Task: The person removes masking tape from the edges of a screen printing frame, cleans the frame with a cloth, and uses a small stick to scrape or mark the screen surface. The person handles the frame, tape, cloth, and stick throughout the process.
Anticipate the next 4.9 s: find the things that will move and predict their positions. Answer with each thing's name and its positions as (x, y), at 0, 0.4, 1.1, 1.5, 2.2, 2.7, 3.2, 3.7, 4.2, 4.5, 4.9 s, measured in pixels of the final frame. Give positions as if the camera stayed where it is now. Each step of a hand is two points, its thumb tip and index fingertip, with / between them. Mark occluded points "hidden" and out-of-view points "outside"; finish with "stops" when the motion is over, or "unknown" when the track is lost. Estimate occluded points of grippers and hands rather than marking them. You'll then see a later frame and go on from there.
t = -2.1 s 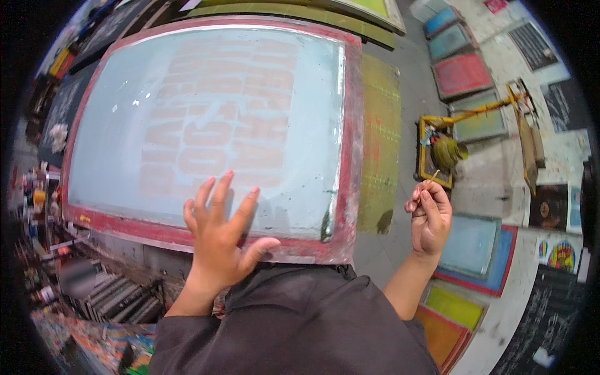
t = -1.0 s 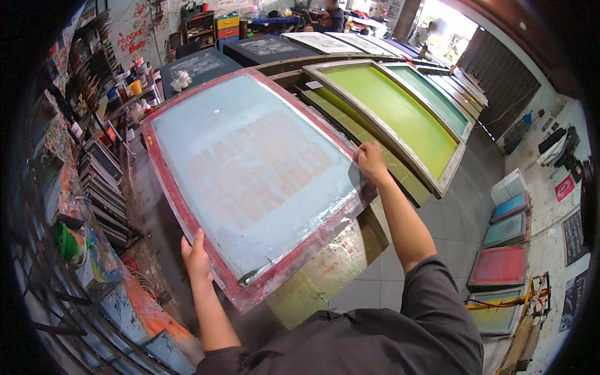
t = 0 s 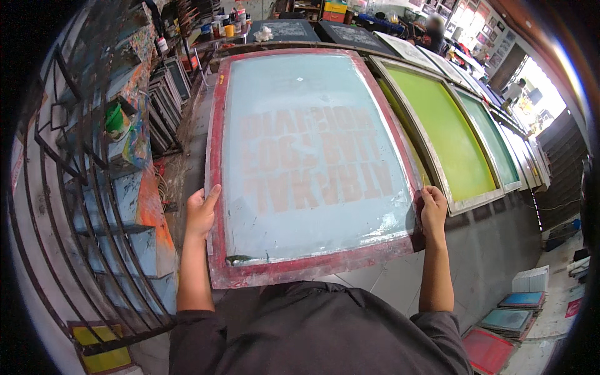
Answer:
red-framed blue printing screen: (305, 133) (305, 142) (307, 144) (316, 154) stops
small wooden stick: hidden hidden hidden (454, 234) (422, 320) outside (336, 208) (315, 113) (304, 112) stops
left hand: (217, 187)/(221, 185) (219, 184)/(221, 189) (208, 178)/(207, 186) (172, 177)/(181, 179) (184, 127)/(194, 133) (242, 83)/(247, 82) (274, 83)/(283, 74) (275, 85)/(280, 78) (272, 80)/(277, 76) stops
right hand: (424, 188)/(418, 191) (416, 193)/(412, 197) (424, 190)/(424, 188) (444, 242)/(446, 237) (415, 322)/(423, 318) outside (322, 130)/(337, 129) (314, 120)/(318, 118) (308, 121)/(308, 118) (303, 121)/(302, 119) (300, 120)/(300, 121)

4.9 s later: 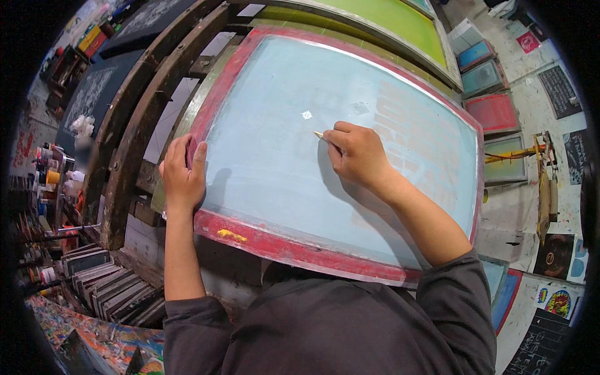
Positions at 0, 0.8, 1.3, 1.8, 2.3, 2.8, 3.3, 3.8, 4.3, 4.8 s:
small wooden stick: (322, 137) (333, 148) (327, 144) (321, 137) stops
right hand: (334, 146)/(335, 147) (349, 132)/(338, 124) (343, 148)/(342, 145) (333, 144)/(328, 140) (333, 145)/(328, 142) (336, 147)/(329, 142) (334, 146)/(329, 143) stops

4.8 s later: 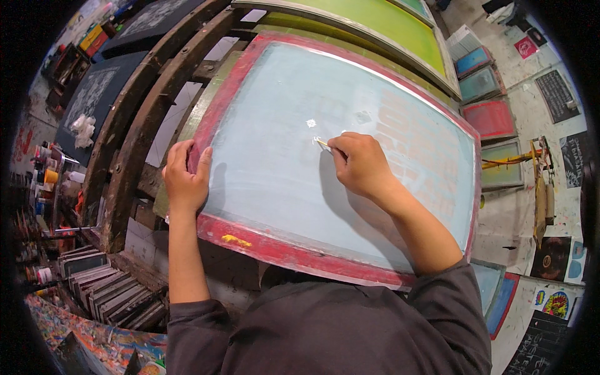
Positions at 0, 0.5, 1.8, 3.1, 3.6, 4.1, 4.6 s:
red-framed blue printing screen: (343, 154) (343, 154) (364, 123) (234, 151) (204, 150) stops
small wooden stick: (323, 144) (323, 144) hidden hidden hidden (138, 323) (86, 282)
left hand: (207, 150)/(192, 142) (208, 150)/(193, 141) (219, 157)/(199, 152) (113, 189)/(110, 187) (132, 337)/(134, 330) (163, 347)/(166, 341) (130, 325)/(132, 321)
right hand: (337, 150)/(331, 146) (335, 150)/(330, 147) (495, 192)/(491, 193) (429, 142)/(427, 143) (314, 281)/(303, 282) (143, 323)/(144, 321) (88, 284)/(91, 283)

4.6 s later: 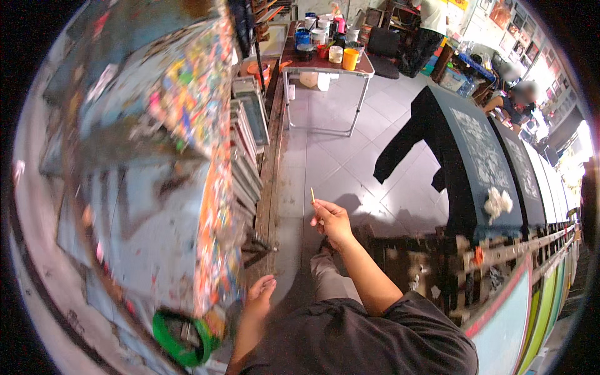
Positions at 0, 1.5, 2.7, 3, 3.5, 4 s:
small wooden stick: (313, 197) hidden (400, 259) (393, 335) outside outside
left hand: (272, 282)/(273, 276) (321, 60)/(321, 67) (430, 175)/(426, 183) (463, 230)/(462, 238) (508, 273)/(511, 274) (494, 333)/(507, 321)
right hand: (315, 205)/(311, 204) (355, 63)/(355, 64) (394, 247)/(398, 252) (390, 324)/(392, 327) outside outside

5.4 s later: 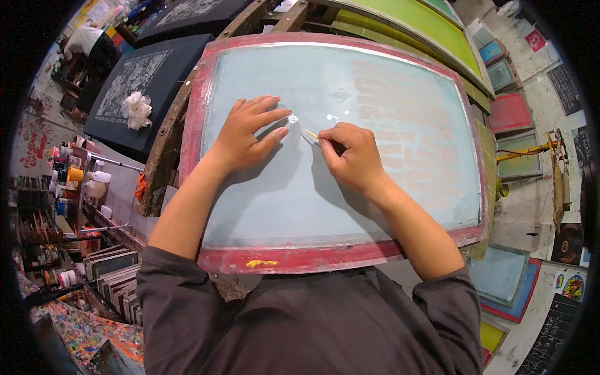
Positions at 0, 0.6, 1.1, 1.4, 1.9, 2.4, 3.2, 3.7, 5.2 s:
left hand: (280, 134)/(286, 114) (284, 148)/(293, 121) (283, 148)/(292, 122) (283, 148)/(291, 121) (284, 142)/(293, 122) (292, 133)/(292, 124) (242, 116)/(231, 107) (242, 116)/(232, 106) unknown

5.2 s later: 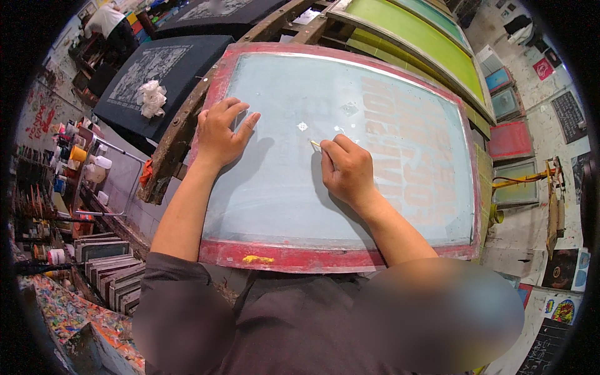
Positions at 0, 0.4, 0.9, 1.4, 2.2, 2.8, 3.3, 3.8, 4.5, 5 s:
small wooden stick: (316, 144) (316, 144) (340, 132) (412, 188) (349, 124) (344, 130) stops
right hand: (329, 154)/(325, 150) (326, 151)/(324, 149) (351, 135)/(348, 131) (419, 192)/(416, 187) (355, 132)/(351, 131) stops

